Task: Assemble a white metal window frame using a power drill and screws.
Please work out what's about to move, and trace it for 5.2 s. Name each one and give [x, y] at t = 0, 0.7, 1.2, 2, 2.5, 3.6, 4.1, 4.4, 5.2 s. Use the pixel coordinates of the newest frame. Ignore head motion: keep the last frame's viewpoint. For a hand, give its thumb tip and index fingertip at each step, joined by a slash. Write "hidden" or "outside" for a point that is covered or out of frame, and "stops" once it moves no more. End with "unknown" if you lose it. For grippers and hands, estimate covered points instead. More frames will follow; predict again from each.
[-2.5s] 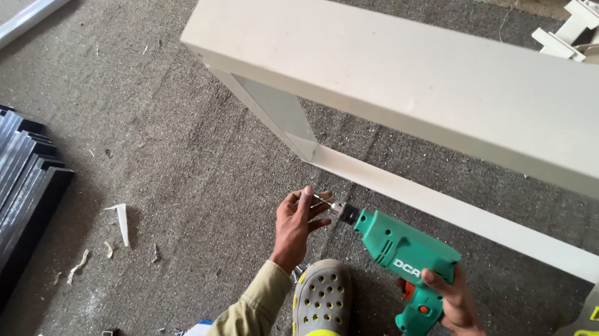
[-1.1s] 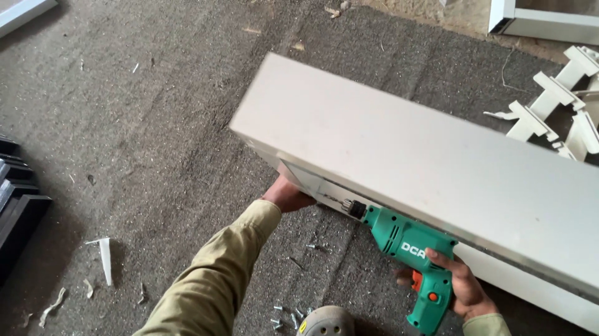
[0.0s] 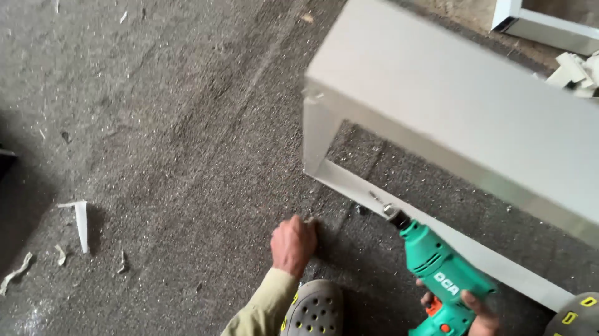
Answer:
green power drill: [442, 273] [416, 276] [420, 274] [428, 266] [414, 246] [402, 235] [430, 264] [441, 287] [432, 288]
white metal window frame: [449, 126] [449, 126] [449, 126] [449, 126] [441, 154] [440, 169] [437, 159] stops
small metal screw: [308, 220] [334, 201] [341, 200] [342, 193] [326, 180] hidden hidden hidden hidden
left hand: [317, 219]/[301, 228] [324, 197]/[333, 201] [334, 193]/[339, 200] [319, 206]/[307, 180] [325, 180]/[327, 173] [325, 179]/[325, 171] [331, 207]/[321, 193] [354, 226]/[365, 216] [352, 201]/[359, 203]
right hand: [467, 292]/[438, 266] [433, 294]/[415, 274] [438, 293]/[421, 270] [445, 284]/[424, 261] [435, 258]/[409, 244] [419, 239]/[394, 239] [452, 280]/[425, 258] [461, 310]/[432, 279] [449, 311]/[430, 284]

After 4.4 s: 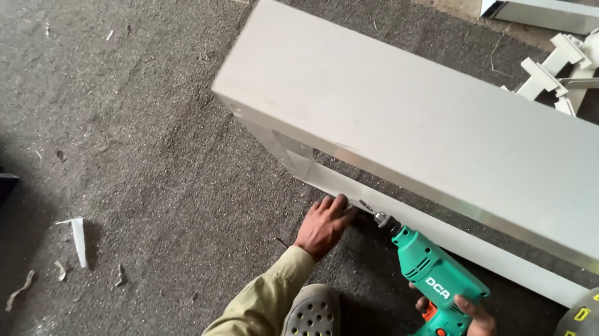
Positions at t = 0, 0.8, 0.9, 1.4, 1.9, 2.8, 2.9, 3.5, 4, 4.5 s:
green power drill: [438, 275] [434, 279] [434, 279] [433, 272] [422, 247] [425, 250] [426, 246] [439, 257] [425, 243] [412, 237]
white metal window frame: [407, 131] [407, 131] [407, 131] [407, 131] [400, 154] [401, 175] [401, 174] [411, 176] [411, 169] [410, 163]
left hand: [344, 219]/[355, 208] [337, 193]/[346, 194] [338, 192]/[346, 195] [342, 193]/[348, 192] [313, 179]/[315, 174] [314, 182]/[314, 177] [313, 182]/[313, 178] [312, 178]/[312, 178] [313, 180]/[315, 175] [310, 177]/[311, 177]
right hand: [458, 297]/[430, 269] [447, 299]/[429, 274] [447, 298]/[428, 275] [457, 288]/[427, 264] [445, 249]/[415, 239] [453, 220]/[410, 228] [456, 217]/[416, 229] [463, 234]/[424, 239] [460, 217]/[421, 215] [425, 256]/[426, 230]

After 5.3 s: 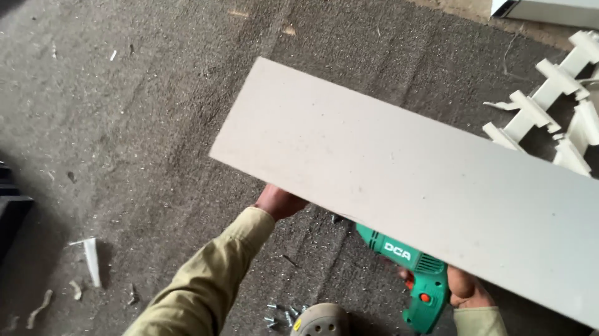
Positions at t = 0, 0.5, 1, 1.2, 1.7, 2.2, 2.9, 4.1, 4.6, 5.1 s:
green power drill: [406, 255] [400, 260] [449, 329] outside outside outside outside hidden [412, 319] [428, 328]
white metal window frame: [412, 185] [440, 192] outside hidden hidden hidden outside [460, 182] stops
small metal screw: hidden hidden hidden hidden hidden hidden hidden [304, 212] [324, 225] [329, 248]
left hand: [314, 184]/[316, 185] [316, 191]/[313, 174] [427, 247]/[406, 156] outside unknown
right hand: [441, 241]/[404, 251] [414, 274]/[396, 258] [464, 329]/[451, 328] outside unknown

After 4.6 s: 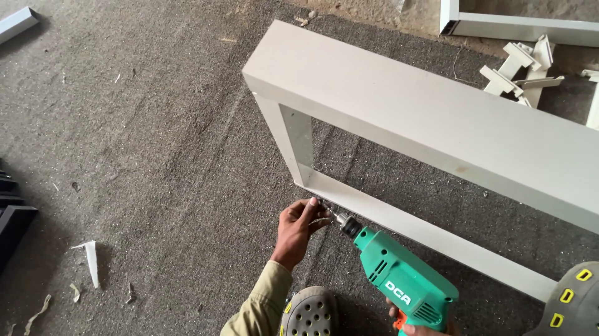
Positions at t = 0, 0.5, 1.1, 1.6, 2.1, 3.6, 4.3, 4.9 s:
green power drill: [404, 282] [419, 292] [436, 279] [423, 261] [409, 255] [392, 240] [387, 245] [395, 268]
white metal window frame: [426, 126] [426, 126] [441, 123] [435, 163] [428, 170] [426, 170] [416, 159] [337, 158]
small metal screw: [321, 204] [327, 222] [348, 206] [335, 191] [327, 199] [314, 198] hidden hidden
left hand: [312, 202]/[321, 204] [318, 212]/[328, 216] [308, 195]/[298, 167] [314, 198]/[313, 185] [310, 198]/[306, 191] [315, 202]/[312, 187] [314, 199]/[313, 183] [278, 296]/[262, 313]
right hand: [404, 319]/[405, 278] [429, 334]/[427, 303] [456, 291]/[439, 272] [442, 271]/[428, 265] [430, 263]/[417, 259] [408, 255]/[410, 234] [404, 259]/[396, 247] [421, 281]/[413, 261]

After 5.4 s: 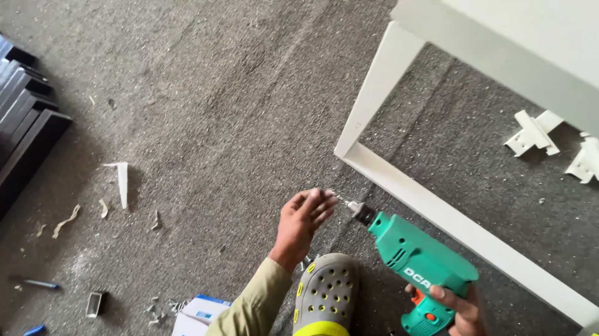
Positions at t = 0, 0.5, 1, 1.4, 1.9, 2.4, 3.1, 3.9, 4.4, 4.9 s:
green power drill: [423, 264] [430, 269] [446, 262] [435, 240] [438, 239] [444, 225] [437, 230] [428, 233] [431, 253] [443, 292]
white metal window frame: [487, 103] [487, 103] [487, 103] [523, 109] [520, 115] [517, 132] [514, 122] [527, 120] outside hidden
small metal screw: [328, 193] [342, 188] [362, 177] [351, 170] [353, 169] [351, 171] [350, 171] hidden hidden hidden
left hand: [313, 192]/[322, 193] [333, 183]/[343, 186] [336, 191]/[324, 166] [346, 169]/[348, 156] [348, 166]/[350, 158] [347, 163]/[352, 155] [345, 160]/[351, 149] [345, 162]/[350, 146] [357, 170]/[360, 143] [443, 72]/[440, 47]
right hand: [433, 288]/[428, 262] [436, 291]/[432, 265] [468, 279]/[445, 259] [454, 255]/[430, 243] [453, 250]/[428, 238] [456, 241]/[442, 226] [438, 253]/[438, 226] [432, 250]/[423, 233] [440, 268]/[420, 252] [476, 297]/[477, 289]

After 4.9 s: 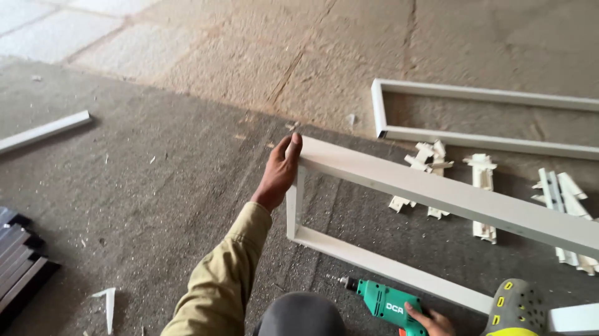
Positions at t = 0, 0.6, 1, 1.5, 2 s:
green power drill: [389, 303] [391, 304] [391, 304] outside outside
white metal window frame: [440, 198] [475, 213] [478, 204] [482, 201] [459, 191]
left hand: [297, 138]/[304, 139] [301, 141]/[300, 144] [375, 197]/[360, 155] [394, 187]/[379, 153] [417, 184]/[414, 162]
right hand: [415, 305]/[419, 304] [520, 318]/[522, 294] outside/[465, 308] outside outside

